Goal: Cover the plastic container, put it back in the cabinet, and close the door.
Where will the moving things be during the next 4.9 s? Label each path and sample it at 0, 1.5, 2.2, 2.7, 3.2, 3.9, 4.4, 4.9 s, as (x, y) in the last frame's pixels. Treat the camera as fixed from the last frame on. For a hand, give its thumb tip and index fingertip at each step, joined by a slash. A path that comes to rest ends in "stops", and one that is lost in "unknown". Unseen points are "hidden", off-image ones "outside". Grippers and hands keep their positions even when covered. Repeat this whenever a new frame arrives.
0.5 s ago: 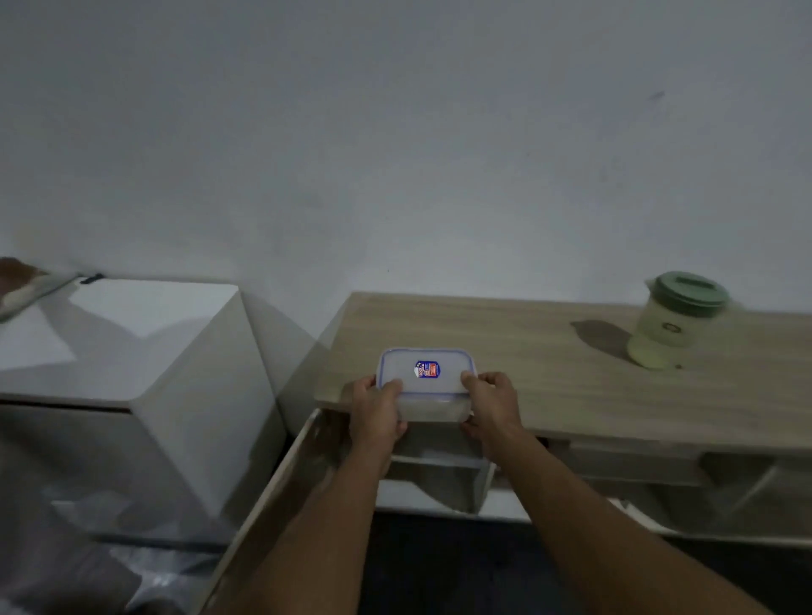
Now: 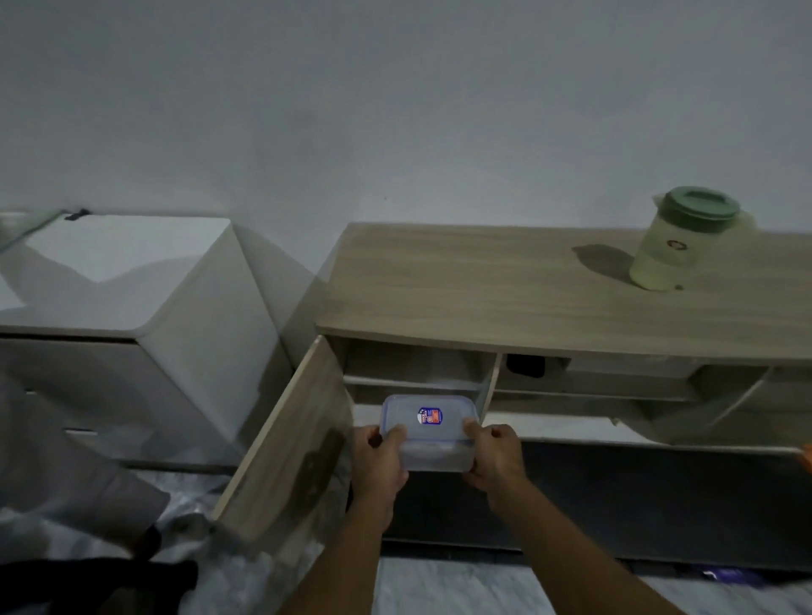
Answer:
clear plastic container with blue-rimmed lid: (429, 431) (402, 426) (402, 410) stops
wooden cabinet door: (294, 450) (294, 450) (294, 450) (294, 450) (294, 450) (302, 423) (300, 456) (356, 444)
left hand: (401, 427)/(388, 424) (384, 430)/(379, 420) (383, 427)/(379, 421) (382, 427)/(384, 433) (371, 449)/(373, 444) (257, 415)/(270, 419) (252, 484)/(258, 486) (318, 427)/(328, 426)
right hand: (465, 422)/(473, 432) (422, 437)/(421, 434) (417, 429)/(424, 424) (418, 428)/(423, 423) (427, 452)/(427, 451) (300, 386)/(292, 375) (290, 427)/(295, 416) (361, 442)/(359, 442)

